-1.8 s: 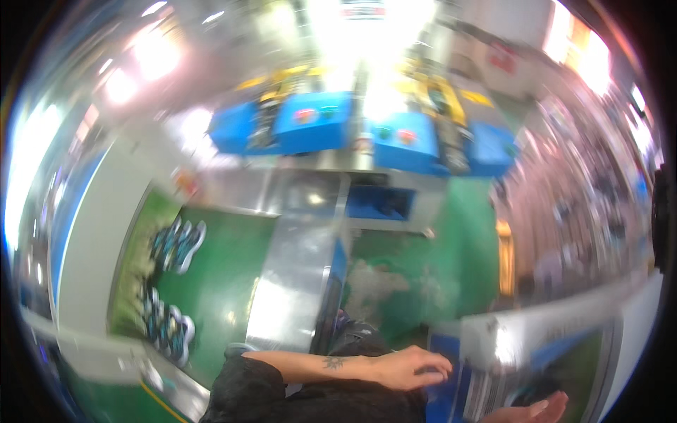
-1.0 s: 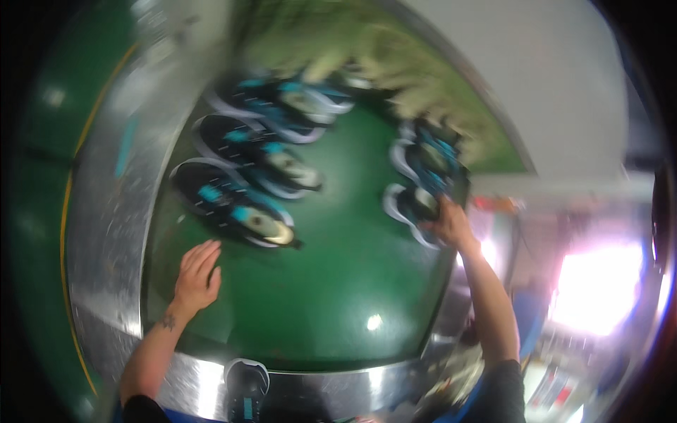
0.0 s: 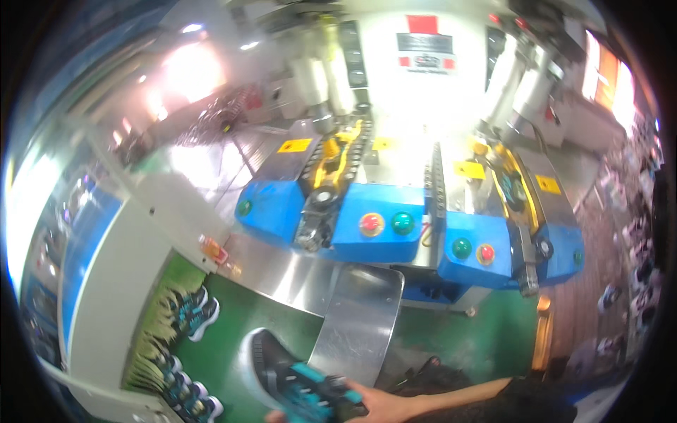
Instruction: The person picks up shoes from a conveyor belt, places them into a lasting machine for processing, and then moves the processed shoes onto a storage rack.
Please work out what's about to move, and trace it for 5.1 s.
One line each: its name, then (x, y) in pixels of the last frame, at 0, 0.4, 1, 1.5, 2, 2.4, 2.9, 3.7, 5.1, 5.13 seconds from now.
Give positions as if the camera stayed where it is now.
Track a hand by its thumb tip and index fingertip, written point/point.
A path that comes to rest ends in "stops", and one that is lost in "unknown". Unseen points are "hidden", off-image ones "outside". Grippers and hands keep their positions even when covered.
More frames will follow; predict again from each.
black and teal sneaker: (299, 383) (322, 331) (417, 278) (399, 224) (358, 167) (356, 161) (363, 166) stops
black and teal sneaker: hidden (353, 149) (353, 149) (348, 160) (249, 254) (299, 297) (326, 305) outside hidden hidden
left hand: (286, 386)/(310, 368) (307, 346)/(324, 322) (347, 239)/(326, 232) (346, 166)/(341, 162) (239, 308)/(244, 307) (294, 347)/(301, 343) (327, 350)/(322, 340) outside unknown
right hand: (342, 412)/(338, 376) (368, 373)/(374, 318) (444, 296)/(440, 280) (413, 243)/(423, 239) (357, 156)/(367, 153) (348, 156)/(365, 151) (439, 284)/(436, 249) outside unknown

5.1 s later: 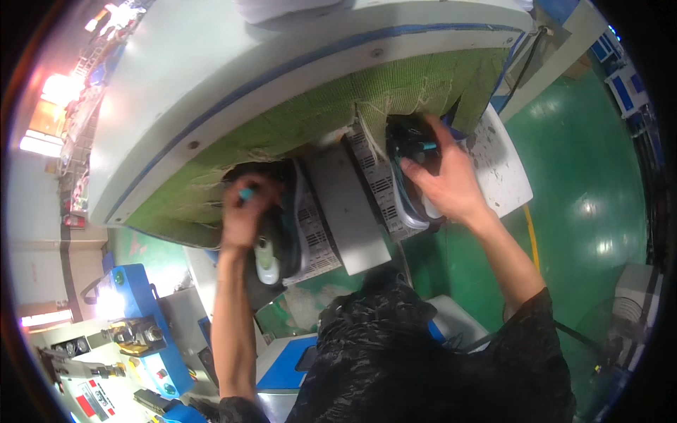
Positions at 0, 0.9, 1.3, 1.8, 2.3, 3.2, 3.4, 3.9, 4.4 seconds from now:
black and teal sneaker: (128, 304) (128, 304) (128, 304) (128, 304) (128, 304) (146, 335) (151, 364) (240, 421) (243, 404)
black and teal sneaker: outside outside outside outside outside (146, 286) (133, 322) (137, 332) (129, 356)
left hand: (272, 196)/(273, 190) (406, 404)/(405, 405) (444, 395)/(444, 397) (428, 421)/(432, 420) outside (128, 333)/(131, 336) (150, 383)/(162, 377) (253, 411)/(267, 407) (264, 409)/(268, 403)
right hand: (415, 161)/(431, 119) outside outside outside outside (159, 277)/(161, 263) (135, 308)/(142, 303) (145, 331)/(134, 320) (137, 349)/(126, 338)

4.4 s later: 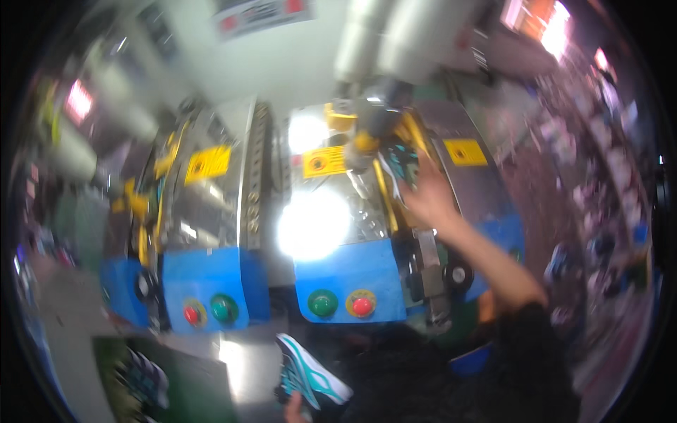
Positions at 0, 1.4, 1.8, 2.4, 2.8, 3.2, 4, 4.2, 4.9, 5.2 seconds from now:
black and teal sneaker: (168, 191) (168, 191) (168, 191) (168, 191) (168, 191) (169, 188) (163, 377) (159, 364) (194, 402) outside
black and teal sneaker: (310, 379) (224, 394) stops
black and teal sneaker: (400, 169) hidden hidden (431, 121) (431, 121) hidden hidden hidden hidden hidden
black and teal sneaker: (153, 381) (153, 381) (174, 405) outside (231, 385) (177, 322) (167, 194) (168, 188) (105, 240) (105, 240)
left hand: (301, 396)/(302, 388) outside outside outside (171, 350)/(154, 334) (171, 198)/(162, 188) (178, 417)/(182, 410) (182, 408)/(174, 402) outside outside
right hand: (400, 184)/(417, 160) (148, 416)/(127, 400) (172, 410)/(161, 395) outside (262, 422)/(266, 379) (207, 381)/(220, 343) (174, 191)/(185, 165) (174, 187)/(189, 159) (227, 407)/(225, 347) outside

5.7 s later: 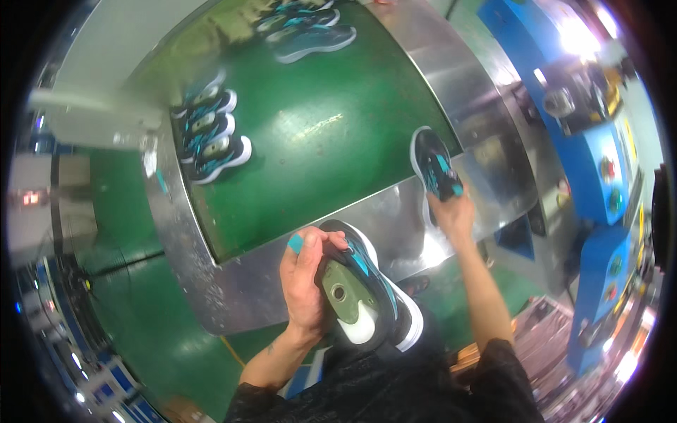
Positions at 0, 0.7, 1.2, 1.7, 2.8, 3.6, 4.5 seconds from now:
black and teal sneaker: (365, 288) outside outside hidden hidden hidden hidden
black and teal sneaker: (436, 174) outside outside hidden hidden hidden hidden
black and teal sneaker: (642, 268) (642, 268) (642, 268) (642, 268) (642, 268) (642, 268) (610, 257)
black and teal sneaker: (221, 159) (221, 159) (221, 159) (221, 159) (375, 165) (577, 348) (611, 241)
left hand: (310, 237)/(329, 236) outside outside (363, 255)/(365, 246) (252, 166)/(237, 146) (605, 257)/(610, 223) (567, 265)/(548, 244)
right hand: (428, 198)/(456, 188) outside outside (443, 349)/(449, 343) (374, 194)/(385, 183) (568, 369)/(566, 358) (621, 237)/(618, 239)

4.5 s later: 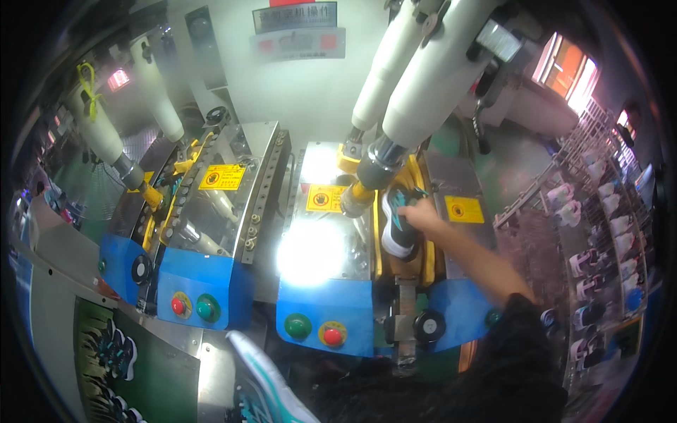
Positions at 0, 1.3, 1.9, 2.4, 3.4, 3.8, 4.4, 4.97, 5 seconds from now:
black and teal sneaker: (264, 383) outside (243, 333) (229, 401) stops
black and teal sneaker: hidden hidden hidden hidden (223, 145) (223, 145) (154, 161) (130, 318) (131, 312)
black and teal sneaker: (401, 220) (365, 244) hidden hidden hidden hidden hidden hidden hidden
black and teal sneaker: (111, 358) (111, 358) (111, 358) (107, 307) outside (199, 374) (164, 192) (234, 146) (237, 142)
left hand: (263, 406)/(262, 390) outside (249, 347)/(237, 337) (161, 407)/(151, 403) outside/(164, 417) (197, 234)/(178, 208) (141, 188)/(158, 181) (125, 348)/(139, 342) (126, 347)/(140, 340)
right hand: (400, 206)/(408, 205) (246, 399)/(236, 381) (266, 331)/(264, 327) (122, 297)/(112, 283) outside outside/(272, 379) (221, 235)/(242, 232) (245, 149)/(275, 132) (246, 147)/(276, 133)

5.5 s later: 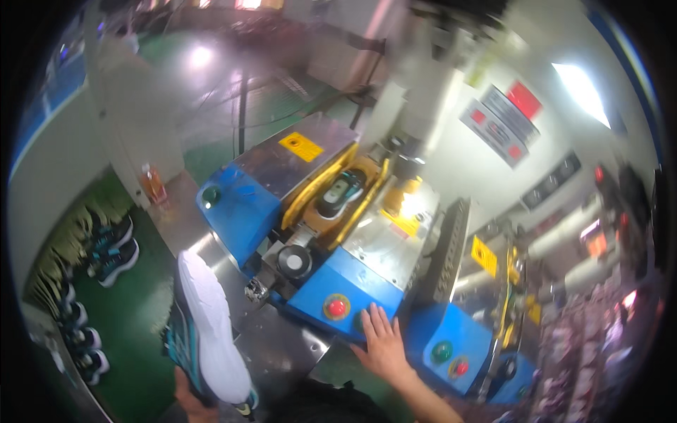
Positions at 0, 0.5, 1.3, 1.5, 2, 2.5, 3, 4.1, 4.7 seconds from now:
black and teal sneaker: (248, 403) (248, 403) (263, 376) outside hidden hidden hidden hidden hidden
black and teal sneaker: (206, 330) outside (154, 414) outside hidden hidden hidden hidden hidden
black and teal sneaker: (93, 366) (93, 366) (93, 366) (93, 366) (93, 366) (93, 366) (93, 366) (138, 352) (497, 356)
left hand: (177, 371)/(190, 350) outside (131, 393)/(142, 385) (152, 392)/(163, 393) unknown
right hand: (352, 340)/(368, 307) outside/(302, 422) (247, 391)/(263, 388) outside unknown

